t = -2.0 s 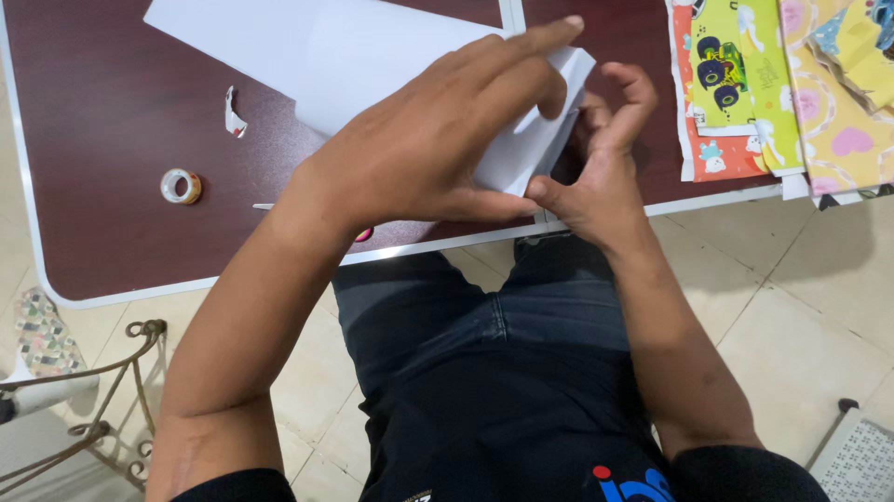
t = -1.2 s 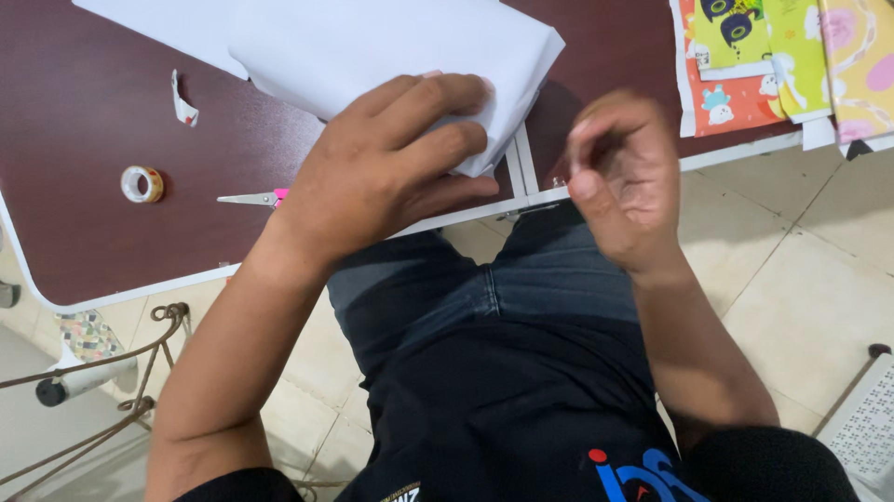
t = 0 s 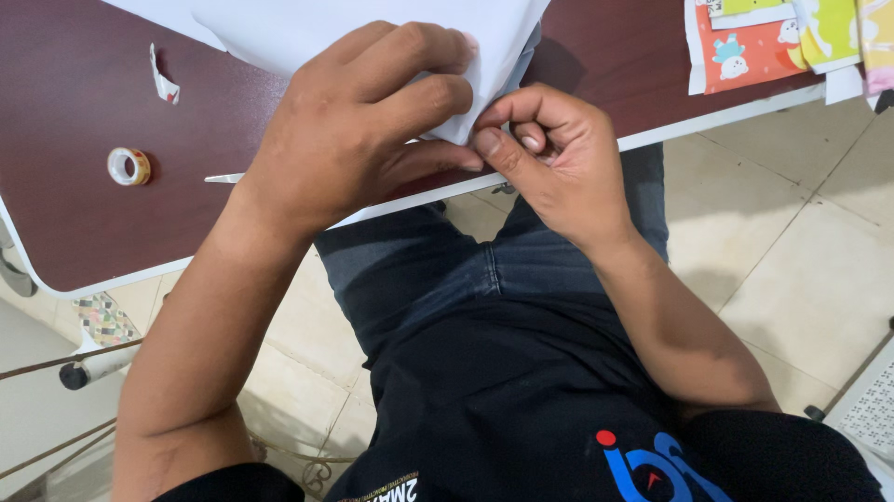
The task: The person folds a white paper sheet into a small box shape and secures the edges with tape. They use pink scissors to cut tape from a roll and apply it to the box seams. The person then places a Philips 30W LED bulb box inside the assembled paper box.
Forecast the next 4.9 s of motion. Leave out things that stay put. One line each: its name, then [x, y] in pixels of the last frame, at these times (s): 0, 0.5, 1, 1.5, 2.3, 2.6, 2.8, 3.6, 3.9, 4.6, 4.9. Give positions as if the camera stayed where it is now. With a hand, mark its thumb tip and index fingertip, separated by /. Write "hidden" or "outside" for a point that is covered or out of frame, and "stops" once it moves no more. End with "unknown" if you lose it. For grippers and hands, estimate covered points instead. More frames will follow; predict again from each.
white paper-wrapped box: [398, 17] [400, 17] [393, 19] [396, 16] [383, 45] [376, 65] [380, 67] [397, 56] [404, 45] stops
left hand: [474, 168]/[447, 109] [469, 168]/[442, 109] [461, 165]/[441, 109] [466, 160]/[436, 108] [475, 182]/[437, 124] [446, 190]/[395, 166] [431, 164]/[386, 146] [358, 137]/[311, 122] [375, 125]/[319, 121] [351, 133]/[330, 125] [359, 132]/[332, 128]
right hand: [480, 139]/[479, 132] [472, 130]/[476, 128] [464, 130]/[489, 120] [553, 26]/[587, 2] [510, 43]/[507, 13] outside outside [460, 88]/outside [460, 84]/outside [468, 70]/outside [474, 70]/outside

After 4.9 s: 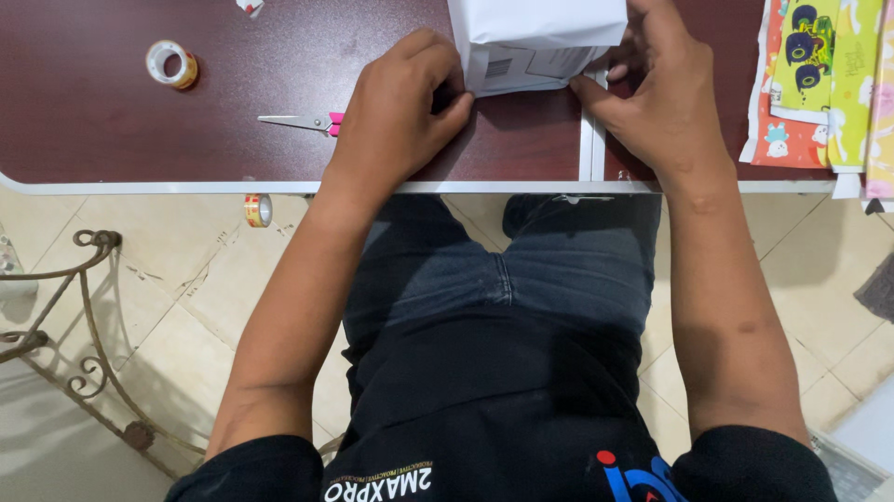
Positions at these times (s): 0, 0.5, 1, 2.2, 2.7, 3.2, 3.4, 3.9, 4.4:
pink scissors: [319, 124] [319, 124] [319, 124] [319, 124] [319, 124] [317, 137] [331, 130] [368, 188] [382, 228]
clear tape roll with yellow core: [257, 211] [257, 211] [257, 211] [257, 211] [256, 213] [255, 215] [272, 210] [284, 227] [292, 230]
left hand: [468, 99]/[448, 86] [470, 95]/[448, 89] [471, 98]/[449, 89] [473, 95]/[454, 87] [299, 121]/[294, 114] [241, 224]/[237, 216] [269, 221]/[278, 219] [277, 231]/[288, 239] [285, 232]/[296, 244]
right hand: [581, 87]/[610, 9] [556, 82]/[615, 17] [562, 80]/[612, 29] [587, 88]/[604, 21] [605, 109]/[614, 91] [346, 155]/[344, 117] [361, 145]/[374, 111] [401, 220]/[406, 222] [422, 250]/[402, 255]

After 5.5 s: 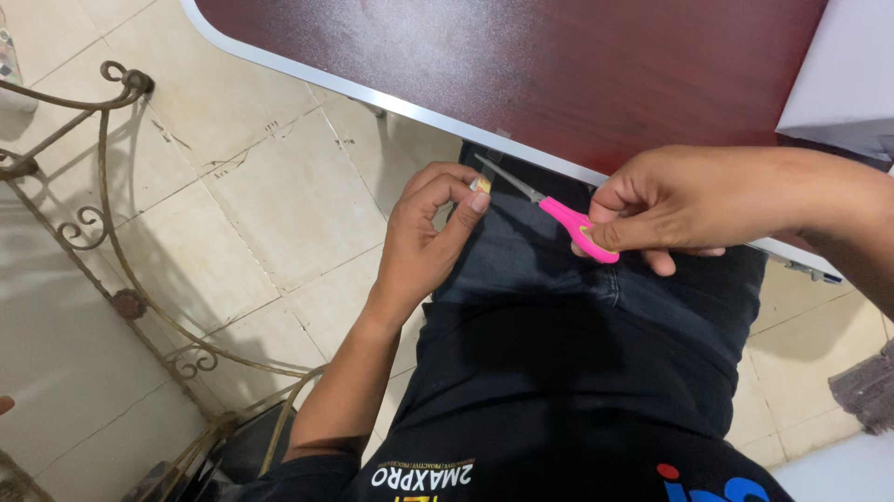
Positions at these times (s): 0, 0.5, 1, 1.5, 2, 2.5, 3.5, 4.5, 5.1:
pink scissors: [553, 209] [617, 100] [598, 80] stops
clear tape roll with yellow core: [479, 187] [479, 202] [488, 205] [488, 205] [474, 193] [460, 157] [470, 151] stops
left hand: [487, 198]/[480, 208] [486, 216]/[475, 221] [497, 227]/[483, 222] [503, 230]/[490, 220] [489, 211]/[468, 212] [460, 161]/[456, 181] [485, 154]/[489, 146] [492, 125]/[495, 128] [770, 273]/[761, 283]
right hand: [582, 238]/[613, 256] [633, 156]/[672, 146] [567, 158]/[573, 99] [504, 198]/[487, 130] [505, 157]/[496, 97] [489, 113]/[476, 56] [588, 179]/[596, 129] [661, 207]/[671, 177] [744, 266]/[705, 274]

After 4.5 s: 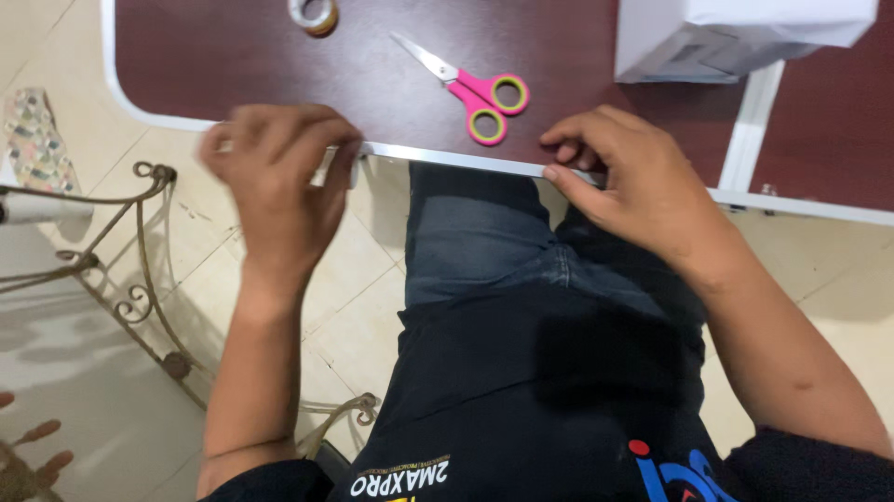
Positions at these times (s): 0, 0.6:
left hand: [352, 140]/[351, 142] [619, 212]/[610, 224]
right hand: [547, 172]/[547, 140] [632, 211]/[606, 229]

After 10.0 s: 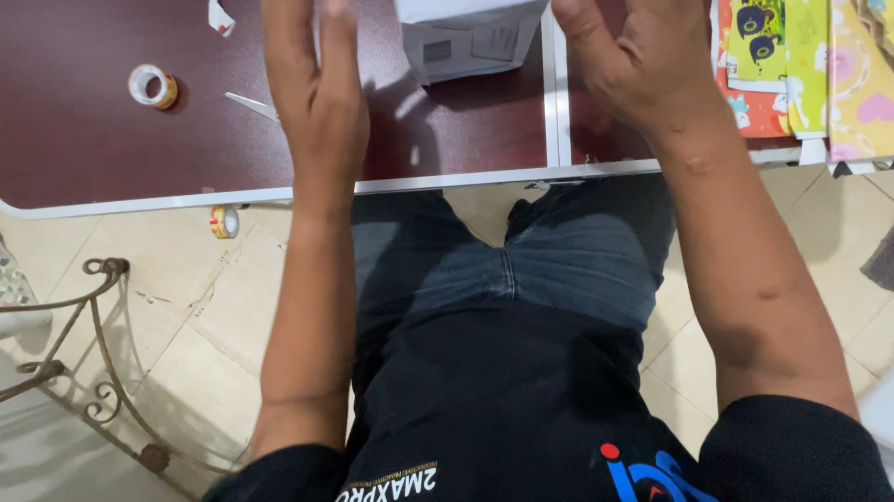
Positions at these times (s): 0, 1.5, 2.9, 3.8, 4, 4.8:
white paper-wrapped box: [469, 35] [469, 35] [488, 35] [479, 39] [480, 42] [464, 49]
left hand: [361, 28]/outside [414, 42]/outside [471, 62]/[444, 26] [422, 41]/[406, 26] [425, 40]/[405, 25] [424, 38]/[415, 23]
right hand: [578, 11]/outside [623, 17]/outside [537, 56]/[520, 44] [470, 43]/[463, 12] [471, 38]/[477, 7] [454, 44]/[444, 16]

